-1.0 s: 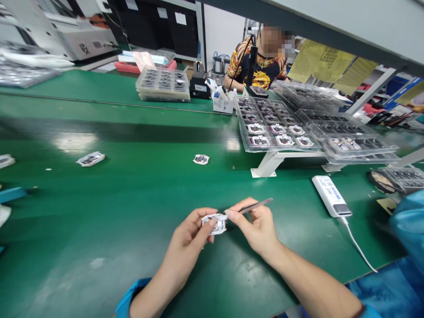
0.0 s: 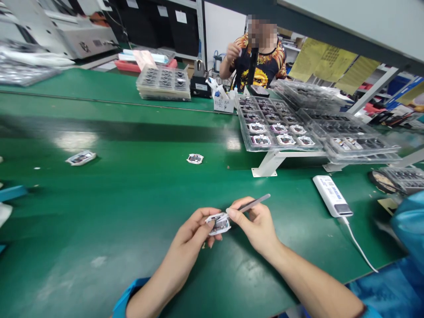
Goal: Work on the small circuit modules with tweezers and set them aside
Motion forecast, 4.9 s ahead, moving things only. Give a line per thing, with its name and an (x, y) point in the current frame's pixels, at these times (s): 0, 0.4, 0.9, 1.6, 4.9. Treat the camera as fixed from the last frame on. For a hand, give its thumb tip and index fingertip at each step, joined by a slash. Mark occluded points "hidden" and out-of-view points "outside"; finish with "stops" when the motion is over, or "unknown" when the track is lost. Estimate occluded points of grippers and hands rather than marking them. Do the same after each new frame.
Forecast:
small white circuit module: (218, 224) (220, 225) (220, 225) (219, 226) (149, 228)
small white circuit module: (195, 159) (195, 159) (195, 159) (195, 159) (213, 213)
left hand: (217, 217)/(221, 216) (220, 220)/(223, 217) (222, 222)/(224, 217) (218, 221)/(222, 219) (218, 215)/(215, 203)
right hand: (227, 211)/(230, 212) (228, 210)/(231, 211) (228, 213)/(231, 213) (226, 218)/(229, 220) (236, 205)/(238, 204)

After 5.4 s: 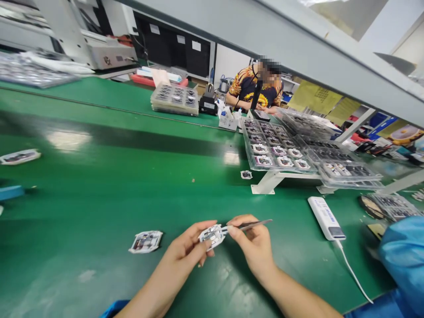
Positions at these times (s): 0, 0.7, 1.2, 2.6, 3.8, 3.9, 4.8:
metal tweezers: (247, 226) (244, 248) (244, 226) (246, 223) (243, 232) (247, 234) (250, 224)
left hand: (216, 237)/(218, 225) (220, 241)/(219, 230) (212, 234)/(218, 232) (217, 239)/(220, 235) unknown
right hand: (230, 229)/(232, 226) (217, 251)/(215, 251) (228, 230)/(229, 230) (229, 226)/(232, 226) (225, 232)/(226, 234) (226, 233)/(225, 237) (235, 224)/(237, 226)

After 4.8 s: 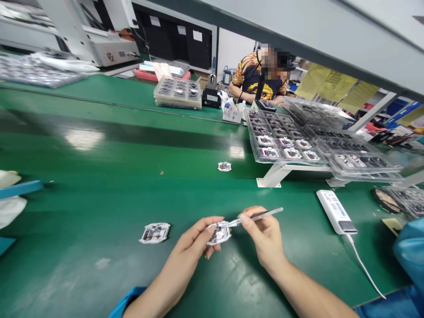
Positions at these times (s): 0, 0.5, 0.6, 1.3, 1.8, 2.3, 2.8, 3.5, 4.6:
metal tweezers: (256, 217) (248, 220) (251, 218) (251, 218) (252, 219) (251, 218) (251, 219) (251, 222) (254, 234)
small white circuit module: (219, 232) (222, 236) (221, 235) (223, 237) (224, 237) (223, 237) (223, 237) (220, 240) (217, 243)
left hand: (220, 223)/(224, 222) (219, 228)/(224, 228) (219, 230)/(225, 227) (224, 235)/(230, 227) (224, 237)/(230, 228) (225, 238)/(230, 228) (225, 236)/(228, 228) (222, 226)/(224, 233) (221, 225)/(222, 235)
right hand: (240, 218)/(242, 219) (230, 226)/(233, 226) (232, 222)/(234, 223) (233, 223)/(235, 223) (233, 222)/(235, 223) (233, 224)/(235, 224) (232, 224)/(234, 225) (231, 227)/(233, 225) (231, 236)/(231, 238)

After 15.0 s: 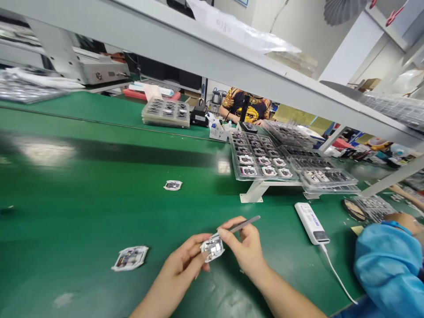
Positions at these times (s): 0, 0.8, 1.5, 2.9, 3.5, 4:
metal tweezers: (238, 227) (237, 227) (238, 229) (238, 228) (235, 238) (239, 233)
small white circuit module: (213, 248) (204, 248) stops
left hand: (212, 248)/(216, 239) (206, 239)/(210, 238) (210, 244)/(211, 237) (214, 251)/(213, 238) (209, 240)/(209, 240) (209, 239)/(210, 238)
right hand: (220, 231)/(222, 229) (223, 230)/(226, 231) (220, 233)/(223, 233) (220, 234)/(223, 234) (215, 241)/(216, 244) (220, 236)/(221, 236)

